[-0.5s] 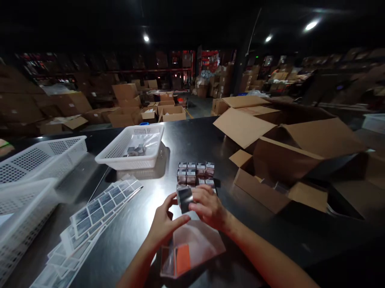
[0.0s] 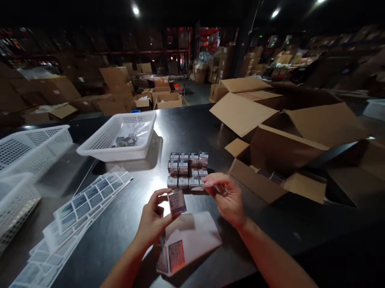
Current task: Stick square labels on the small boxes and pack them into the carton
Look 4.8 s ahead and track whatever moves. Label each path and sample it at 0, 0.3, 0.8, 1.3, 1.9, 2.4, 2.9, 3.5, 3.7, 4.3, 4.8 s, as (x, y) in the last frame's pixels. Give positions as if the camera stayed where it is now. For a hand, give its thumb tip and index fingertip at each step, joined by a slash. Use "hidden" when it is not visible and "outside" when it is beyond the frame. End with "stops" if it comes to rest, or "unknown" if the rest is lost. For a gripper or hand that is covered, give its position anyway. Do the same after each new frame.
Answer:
small dark box: (177, 202) (181, 202) (183, 205) (183, 206) (183, 205) (167, 193) (158, 189) (159, 187) (169, 195) (179, 203) (182, 206)
white label backing sheet: (189, 242) (191, 243) (192, 241) (192, 242) (191, 240) (182, 227) (169, 227) (175, 235) (177, 251) (189, 235) (192, 234)
square printed label: (199, 186) (193, 193) (185, 205) (184, 206) (184, 205) (167, 192) (158, 188) (159, 186) (164, 196) hidden hidden
square printed label: (176, 254) (177, 256) (178, 256) (179, 256) (179, 254) (174, 240) (169, 234) (179, 251) (197, 170) (191, 189) (184, 204)
left hand: (178, 210)/(169, 193) (183, 213)/(173, 194) (183, 215)/(175, 196) (183, 215)/(176, 197) (184, 214)/(176, 197) (174, 202)/(156, 190) (166, 197)/(147, 186) (168, 197)/(154, 185) (177, 210)/(168, 189) (177, 212)/(176, 195) (177, 212)/(178, 195)
right hand: (207, 186)/(209, 187) (194, 190)/(198, 174) (186, 202)/(197, 182) (186, 203)/(196, 184) (185, 204)/(196, 184) (178, 231)/(184, 208) (172, 225)/(170, 216) (191, 251)/(191, 248) (187, 224)/(204, 179) (198, 193)/(201, 190) (185, 198)/(196, 184)

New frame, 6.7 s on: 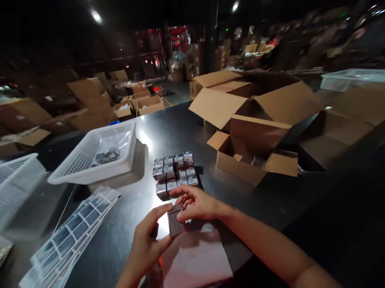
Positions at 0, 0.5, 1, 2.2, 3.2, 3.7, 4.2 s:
small dark box: (176, 220) (243, 142) (248, 158) hidden hidden hidden hidden
small dark box: (159, 174) (159, 174) (159, 174) (159, 174) (159, 174) (158, 172) (162, 213)
white label backing sheet: (196, 256) (180, 244) (182, 247) (176, 228) (185, 250) (187, 268) (168, 268)
square printed label: hidden hidden hidden (159, 225) (154, 184) (145, 158) (154, 206)
square printed label: hidden hidden hidden (163, 239) (156, 255) (157, 267) (151, 286)
left hand: (175, 228)/(172, 208) (152, 223)/(156, 215) (155, 222)/(160, 215) (139, 203)/(146, 204) (143, 203)/(147, 203) (153, 204)/(156, 207) (164, 219)/(160, 200)
right hand: (175, 225)/(169, 198) (249, 147)/(238, 137) (247, 156)/(249, 153) (164, 217)/(162, 217) (165, 191)/(157, 179) (159, 178)/(143, 165) (162, 222)/(155, 231)

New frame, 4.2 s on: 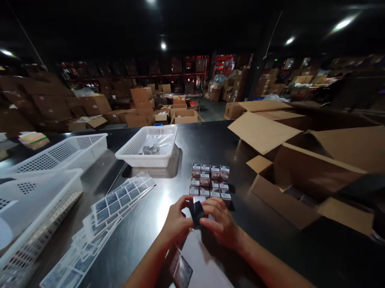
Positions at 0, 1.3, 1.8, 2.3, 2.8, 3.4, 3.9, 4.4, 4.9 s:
small dark box: (197, 212) (204, 214) (205, 216) (205, 216) (182, 194) (179, 194) (192, 207) (200, 220) (204, 224)
white label backing sheet: (199, 264) (230, 286) (230, 286) (230, 284) (206, 241) (226, 234) (220, 249) outside (218, 283)
square printed label: (199, 201) (210, 210) (209, 212) (208, 212) (184, 193) (181, 193) hidden hidden hidden
square printed label: (182, 272) (196, 272) (198, 272) (199, 272) (193, 249) (205, 218) (214, 193) (213, 214) (210, 218)
left hand: (201, 218)/(196, 200) (197, 220)/(198, 200) (199, 223)/(201, 203) (202, 223)/(201, 203) (187, 201)/(177, 188) (185, 200)/(174, 190) (198, 217)/(190, 198) (201, 231)/(199, 206) (202, 231)/(202, 208)
right hand: (205, 218)/(199, 223) (212, 204)/(218, 188) (209, 207)/(217, 191) (208, 206)/(216, 193) (194, 264)/(197, 229) (198, 235)/(192, 240) (221, 198)/(225, 197) (216, 209)/(216, 195) (213, 212)/(219, 196)

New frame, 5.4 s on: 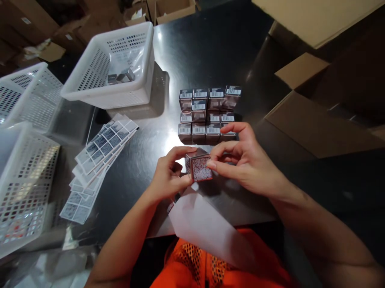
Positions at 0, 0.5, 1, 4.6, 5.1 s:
white label backing sheet: (208, 226) (208, 226) (208, 225) (167, 184) (163, 177)
left hand: (195, 176)/(195, 152) (194, 175)/(194, 152) (195, 175)/(195, 152) (141, 127)/(146, 129) (121, 127)/(134, 133)

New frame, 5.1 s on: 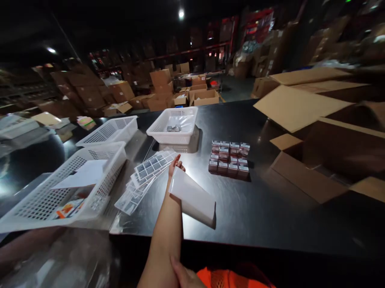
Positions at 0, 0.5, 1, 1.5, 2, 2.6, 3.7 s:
small dark box: (224, 154) (224, 154) (224, 154) (224, 154) (224, 153) (222, 177) (225, 182)
white label backing sheet: (192, 195) (202, 192) (237, 190) (246, 191) (220, 216) (217, 221) (222, 219)
square printed label: hidden hidden hidden hidden (218, 141) (233, 168) (228, 178)
left hand: (176, 154)/(181, 159) (183, 154)/(185, 157) (205, 159)/(205, 162) (212, 173)/(209, 169) (202, 172)/(204, 176) (223, 183)/(220, 167) (226, 186)/(225, 172)
right hand: (170, 257)/(167, 277) outside (207, 178)/(209, 167) (211, 180)/(211, 182) (225, 156)/(219, 144) (240, 168)/(241, 168) (229, 174)/(237, 164)

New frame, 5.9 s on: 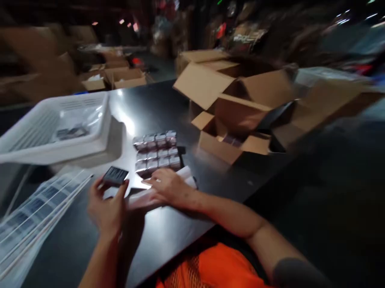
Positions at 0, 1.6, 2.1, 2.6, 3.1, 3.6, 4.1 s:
small dark box: (115, 177) (129, 172) (151, 178) (154, 181) (156, 182) stops
white label backing sheet: (158, 194) (175, 220) (183, 226) (169, 246) (168, 242) (165, 242) (165, 240)
square printed label: (115, 174) (129, 170) (147, 179) (149, 185) hidden hidden hidden
square printed label: hidden (141, 189) (165, 177) (152, 157) (161, 168) (157, 183) (158, 183)
left hand: (127, 178)/(105, 176) (136, 175)/(122, 173) (154, 186)/(153, 169) (151, 192)/(149, 173) (154, 191)/(147, 177) stops
right hand: (148, 199)/(144, 184) (140, 219)/(144, 221) (149, 193)/(162, 148) (151, 200)/(151, 163) (162, 168)/(165, 158) (158, 181)/(165, 158) (157, 182)/(164, 159)

